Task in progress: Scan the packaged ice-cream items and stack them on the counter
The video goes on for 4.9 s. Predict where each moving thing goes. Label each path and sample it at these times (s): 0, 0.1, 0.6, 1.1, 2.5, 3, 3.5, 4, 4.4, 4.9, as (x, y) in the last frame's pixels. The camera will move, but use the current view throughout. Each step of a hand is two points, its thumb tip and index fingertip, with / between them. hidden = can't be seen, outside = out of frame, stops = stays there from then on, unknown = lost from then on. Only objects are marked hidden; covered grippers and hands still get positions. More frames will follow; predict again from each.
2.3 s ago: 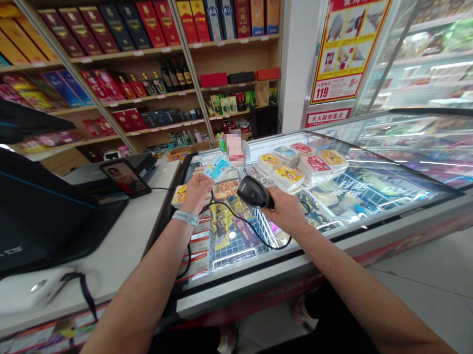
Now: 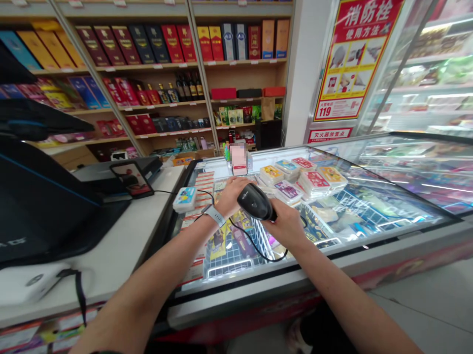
black barcode scanner: (256, 204) (256, 203) (255, 204) (254, 205) (254, 207) (251, 209) (248, 214) (247, 214) (247, 211) (253, 203)
yellow-label ice-cream pack: (245, 188) (239, 189) (222, 182) (228, 185) (189, 175) (191, 192) (187, 194) stops
yellow-label ice-cream pack: (271, 172) (271, 172) (271, 172) (271, 172) (271, 172) (271, 172) (271, 172) (275, 174) (234, 175) (223, 182)
left hand: (251, 190)/(257, 185) (239, 189)/(243, 183) (215, 189)/(217, 184) (220, 190)/(221, 186) (182, 185)/(182, 179) (197, 203)/(193, 197) (260, 180)/(270, 168) (268, 178)/(272, 176) (230, 174)/(229, 173) (223, 192)/(219, 187)
right hand: (264, 215)/(265, 210) (263, 215)/(264, 210) (262, 217)/(264, 213) (261, 217)/(262, 212) (260, 218)/(261, 211) (261, 220)/(259, 209) (260, 225)/(258, 216) (260, 220)/(256, 214) (262, 222)/(256, 212) (264, 216)/(259, 202)

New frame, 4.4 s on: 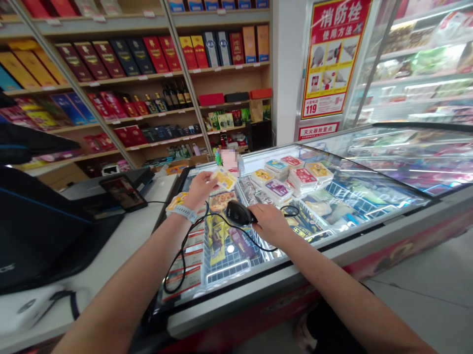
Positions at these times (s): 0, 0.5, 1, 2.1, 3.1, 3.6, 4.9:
black barcode scanner: (240, 213) (244, 205) (243, 206) (243, 205) (243, 206) (243, 207) (247, 202)
yellow-label ice-cream pack: (225, 179) (214, 187) (214, 189) (215, 189) (181, 195) (178, 195) (173, 198)
left hand: (220, 178)/(220, 177) (215, 197)/(211, 192) (217, 199)/(212, 196) (215, 199)/(210, 196) (195, 200)/(181, 191) (192, 196)/(179, 191) (239, 195)/(242, 190)
right hand: (255, 222)/(248, 213) (256, 217)/(250, 203) (256, 217)/(250, 206) (256, 216)/(252, 208) (256, 217)/(251, 207) (256, 218)/(250, 208) (257, 215)/(253, 202)

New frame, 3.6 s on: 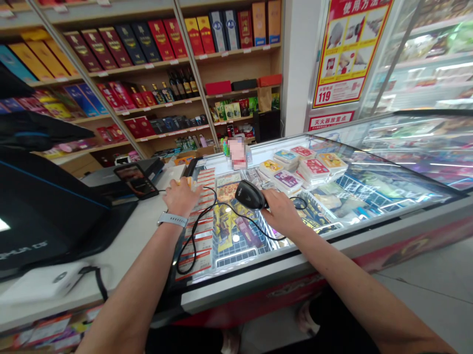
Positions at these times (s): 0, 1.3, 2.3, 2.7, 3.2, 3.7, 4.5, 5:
purple-label ice-cream pack: (287, 179) hidden (224, 187) (224, 186) (212, 180) (152, 205) (162, 209) (162, 209)
left hand: (201, 185)/(188, 180) (247, 185)/(250, 180) (216, 188)/(219, 180) (216, 188)/(219, 180) (204, 183)/(205, 176) (155, 204)/(155, 202) (204, 197)/(206, 187) (276, 181)/(281, 183)
right hand: (264, 207)/(258, 197) (265, 204)/(261, 191) (263, 208)/(259, 199) (264, 207)/(259, 200) (263, 208)/(258, 200) (263, 208)/(258, 201) (264, 206)/(259, 198) (265, 201)/(263, 186)

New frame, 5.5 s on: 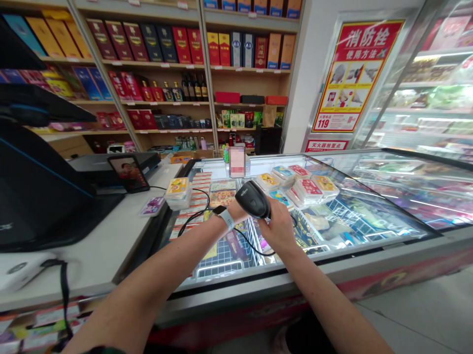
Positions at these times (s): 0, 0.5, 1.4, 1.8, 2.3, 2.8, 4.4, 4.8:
black barcode scanner: (253, 201) (251, 203) (247, 207) (247, 207) (247, 207) (247, 208) (253, 202) (253, 201)
red-label ice-cream pack: (255, 195) (228, 193) (224, 191) (222, 188) (140, 180) (153, 204) stops
blue-label ice-cream pack: (280, 198) (280, 198) (280, 198) (280, 198) (280, 198) (280, 198) hidden (221, 197)
left hand: (265, 202)/(265, 196) (220, 193)/(224, 192) (216, 192)/(221, 189) (214, 189)/(218, 186) (134, 182)/(132, 180) (144, 202)/(141, 202) unknown
right hand: (260, 214)/(261, 199) (259, 216)/(258, 206) (258, 220)/(254, 213) (258, 220)/(254, 211) (257, 220)/(254, 212) (257, 220)/(253, 213) (261, 215)/(260, 205) (261, 214)/(260, 205)

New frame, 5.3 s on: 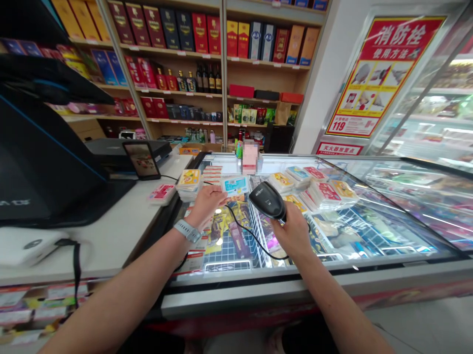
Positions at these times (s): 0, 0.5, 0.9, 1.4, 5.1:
blue-label ice-cream pack: (235, 186) (238, 186) (238, 186) (238, 186) (162, 189)
left hand: (230, 194)/(226, 192) (235, 197)/(228, 195) (235, 195)/(228, 194) (234, 195)/(228, 193) (257, 205)/(261, 201)

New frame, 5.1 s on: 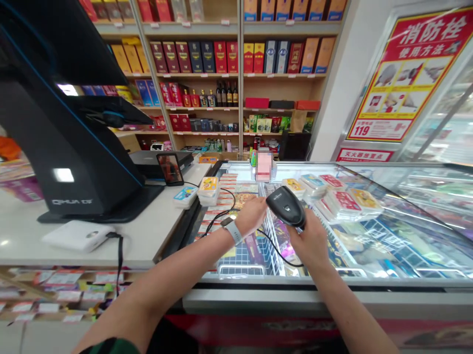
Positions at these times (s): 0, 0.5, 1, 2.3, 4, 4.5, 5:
black barcode scanner: (286, 207) (279, 209) (277, 210) (277, 213) (284, 207) stops
yellow-label ice-cream pack: hidden (249, 192) (249, 190) (182, 188) (185, 191) stops
yellow-label ice-cream pack: (294, 186) (294, 186) (294, 186) (294, 186) (293, 188) (264, 193) (249, 192)
left hand: (270, 211)/(274, 208) (243, 201)/(239, 198) (243, 201)/(239, 197) (176, 195)/(178, 190) (297, 198)/(295, 198) (257, 193)/(259, 193) (243, 201)/(241, 196)
right hand: (289, 221)/(292, 214) (286, 224)/(286, 216) (286, 224)/(286, 218) (284, 225)/(283, 217) (292, 221)/(291, 213) (292, 222)/(291, 212) (289, 223)/(287, 214)

